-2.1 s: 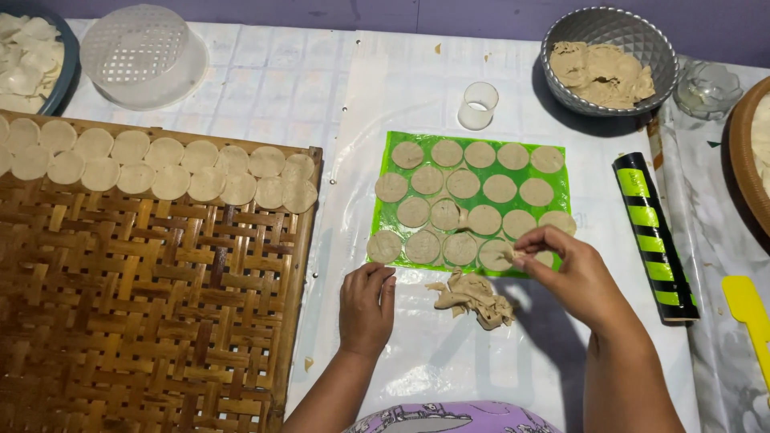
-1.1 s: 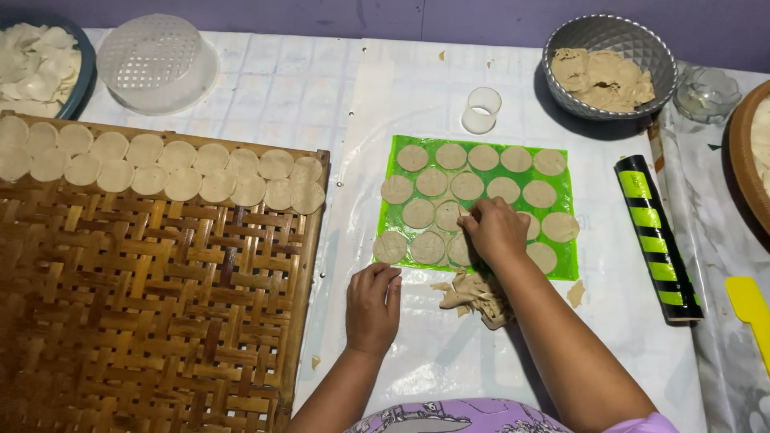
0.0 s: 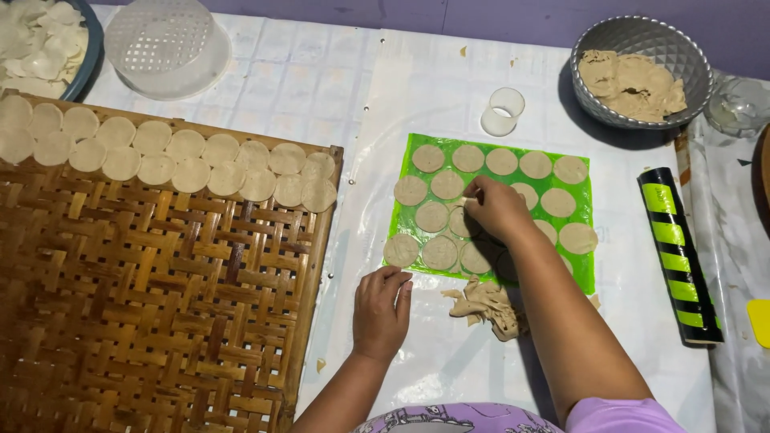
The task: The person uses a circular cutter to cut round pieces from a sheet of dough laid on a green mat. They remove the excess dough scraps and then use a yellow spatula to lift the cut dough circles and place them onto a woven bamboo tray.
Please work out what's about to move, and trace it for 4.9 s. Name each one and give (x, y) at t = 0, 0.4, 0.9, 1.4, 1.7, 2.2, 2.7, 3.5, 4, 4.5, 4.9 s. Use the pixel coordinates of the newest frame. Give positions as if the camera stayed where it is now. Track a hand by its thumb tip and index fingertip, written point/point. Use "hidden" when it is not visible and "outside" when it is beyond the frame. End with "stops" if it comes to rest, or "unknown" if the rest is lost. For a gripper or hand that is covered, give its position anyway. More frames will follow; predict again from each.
right hand: (465, 206)/(471, 195) (462, 199)/(467, 193) (502, 299)/(505, 292) (538, 287)/(538, 279) (524, 245)/(531, 242) (563, 247)/(569, 240) (492, 234)/(498, 229) (505, 258)/(511, 253) (547, 267)/(553, 266) (533, 297)/(531, 289) (514, 303)/(517, 300)

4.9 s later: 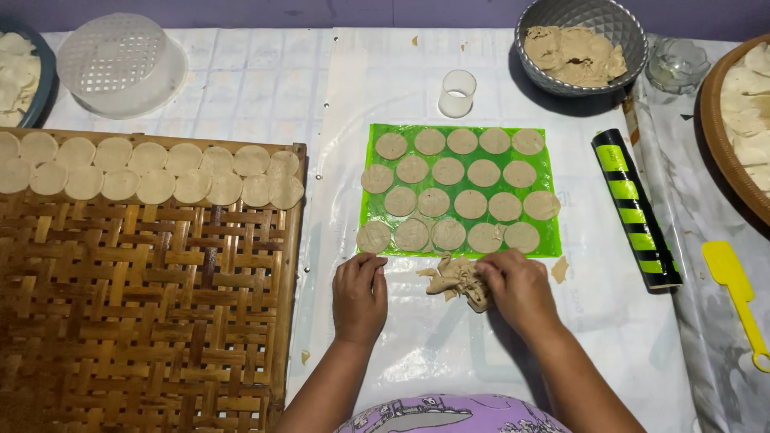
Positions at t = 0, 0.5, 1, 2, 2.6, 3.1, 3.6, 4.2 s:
right hand: (480, 272)/(482, 270) (508, 231)/(507, 225) (480, 221)/(479, 217) (428, 250)/(432, 245) (466, 260)/(472, 255) (545, 271)/(550, 259) (553, 268)/(562, 269) (468, 279)/(471, 272)

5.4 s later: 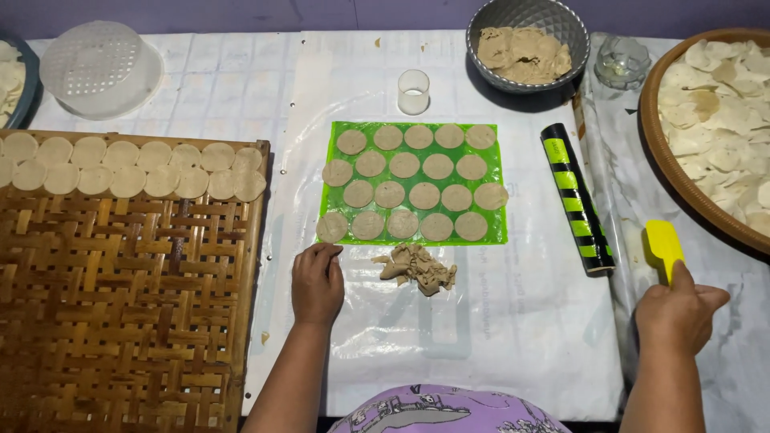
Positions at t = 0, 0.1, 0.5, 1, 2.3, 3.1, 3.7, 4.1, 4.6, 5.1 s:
yellow spatula: (664, 244) (642, 232) (513, 236) (512, 219) (364, 270) (367, 268) (501, 256) (501, 247) (482, 238) (376, 273)
round dough piece: (491, 196) (491, 196) (491, 196) (491, 196) (265, 253) (233, 213) stops
round dough piece: (470, 226) (470, 226) (470, 226) (470, 226) (470, 226) (470, 226) (470, 226) (470, 226) (465, 228) (349, 271)
left hand: (334, 260)/(338, 249) (335, 261)/(337, 249) (334, 260)/(338, 250) (334, 262)/(337, 250) (256, 258)/(258, 247) (219, 205)/(222, 200) (242, 219)/(244, 215) (345, 279)/(347, 272) (335, 263)/(341, 257) (343, 262)/(346, 261)
right hand: (662, 290)/(679, 266) (644, 278)/(658, 256) (530, 261)/(528, 245) (529, 246)/(523, 230) (410, 296)/(392, 271) (412, 299)/(394, 274) (522, 286)/(521, 269) (533, 272)/(523, 257) (508, 267)/(502, 250) (422, 298)/(402, 274)

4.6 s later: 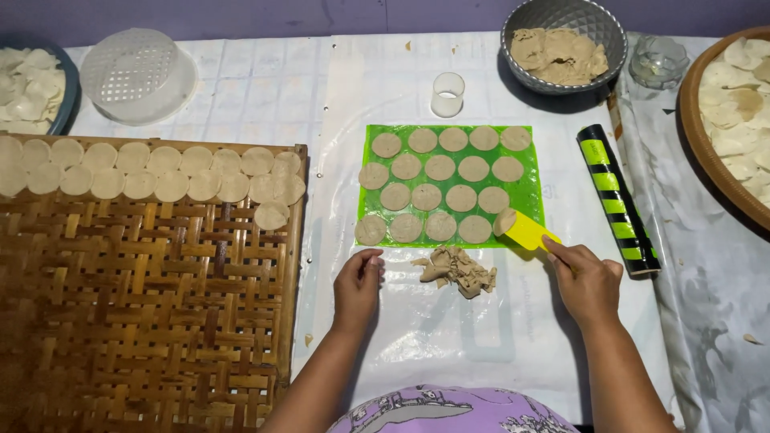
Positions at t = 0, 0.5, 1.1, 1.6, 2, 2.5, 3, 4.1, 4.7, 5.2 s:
yellow spatula: (526, 232) (425, 268) (422, 267) (413, 258) (381, 249) (508, 231) (518, 218) (392, 264) (401, 264) (484, 221)
round dough piece: (505, 223) (389, 266) (255, 222) (233, 212) stops
round dough piece: (493, 200) (493, 200) (493, 200) (493, 200) (493, 200) (493, 200) (493, 200) (265, 245) (194, 212) (199, 209)
left hand: (377, 259)/(381, 253) (384, 258)/(386, 257) (243, 217)/(242, 213) (213, 204)/(198, 198) (432, 285)/(426, 243) (382, 274)/(359, 238) (395, 281)/(371, 243) (263, 248)/(261, 243) (198, 211)/(193, 209) (184, 207)/(164, 204)
right hand: (553, 261)/(546, 244) (466, 293)/(446, 270) (458, 290)/(444, 271) (451, 285)/(432, 261) (430, 284)/(423, 265) (535, 263)/(529, 244) (543, 240)/(538, 230) (428, 283)/(411, 262) (433, 283)/(422, 264) (509, 246)/(506, 231)

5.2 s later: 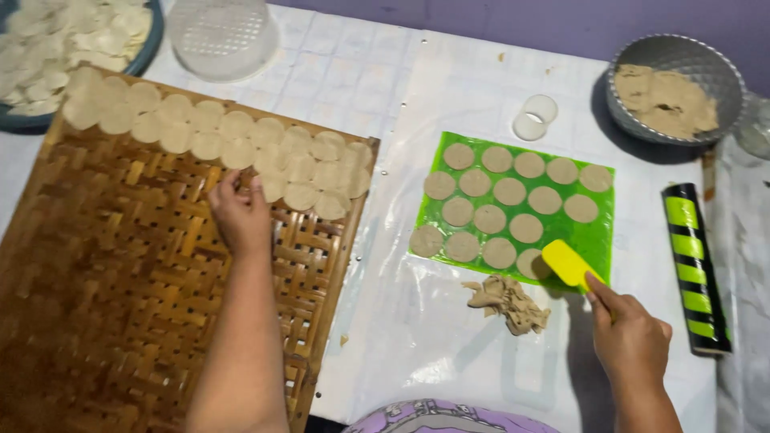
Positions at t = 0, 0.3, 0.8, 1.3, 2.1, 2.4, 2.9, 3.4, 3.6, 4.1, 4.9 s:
yellow spatula: (567, 263) (600, 267) (617, 228) (524, 247) (473, 268) (478, 268) (491, 266) (605, 223) (621, 203) (626, 187) (444, 242)
round dough piece: (581, 208) (581, 208) (581, 208) (490, 236) (277, 209) (268, 191) (252, 182) stops
round dough piece: (596, 178) (596, 178) (596, 178) (596, 178) (596, 178) (596, 178) (596, 178) (596, 178) (596, 178) (607, 170) (411, 241)
left hand: (258, 181)/(237, 173) (340, 225)/(333, 211) (431, 286)/(430, 271) (429, 251)/(441, 242) (271, 206)/(272, 197) (261, 183)/(262, 178) (241, 172)/(241, 174) (307, 195)/(300, 177) (376, 222)/(372, 201) (414, 236)/(415, 217) (400, 235)/(402, 229)
right hand: (592, 298)/(590, 280) (623, 296)/(619, 286) (629, 252)/(631, 247) (552, 276)/(546, 256) (505, 300)/(495, 276) (507, 297)/(499, 276) (519, 296)/(513, 274) (624, 248)/(620, 240) (637, 225)/(636, 219) (632, 213)/(636, 205) (478, 274)/(462, 250)

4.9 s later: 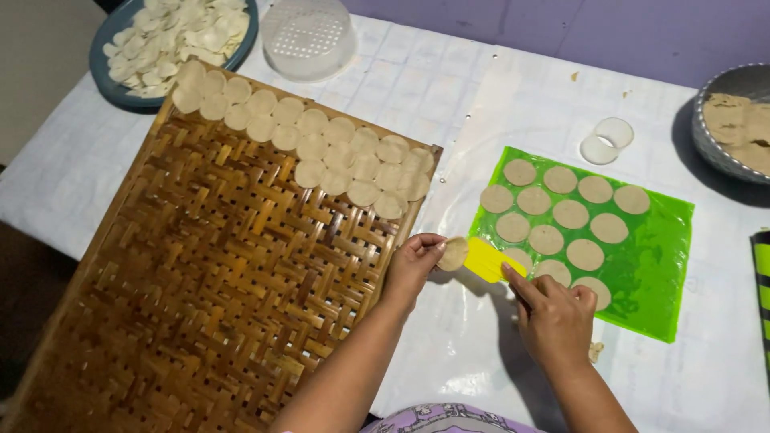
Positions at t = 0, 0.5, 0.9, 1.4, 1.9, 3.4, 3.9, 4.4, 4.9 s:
yellow spatula: (486, 260) (503, 264) (522, 268) (625, 271) (633, 263) (501, 269) (506, 271) (639, 251) (658, 223)
round dough piece: (452, 254) (315, 186) (291, 160) (281, 159) stops
round dough piece: (609, 227) (609, 227) (609, 227) (609, 227) (609, 227) (286, 155) (265, 147) (258, 147) (258, 147)
left hand: (442, 246)/(445, 240) (312, 180)/(314, 175) (287, 149)/(286, 146) (317, 169)/(311, 156) (442, 267)/(447, 252) (282, 152)/(277, 148) (261, 151)/(256, 149) (332, 195)/(323, 178) (439, 267)/(447, 253)
right hand: (517, 298)/(504, 271) (531, 299)/(524, 275) (547, 301)/(543, 280) (644, 308)/(644, 295) (660, 295)/(652, 282) (532, 303)/(523, 279) (533, 306)/(527, 279) (658, 282)/(656, 275) (677, 249)/(673, 241)

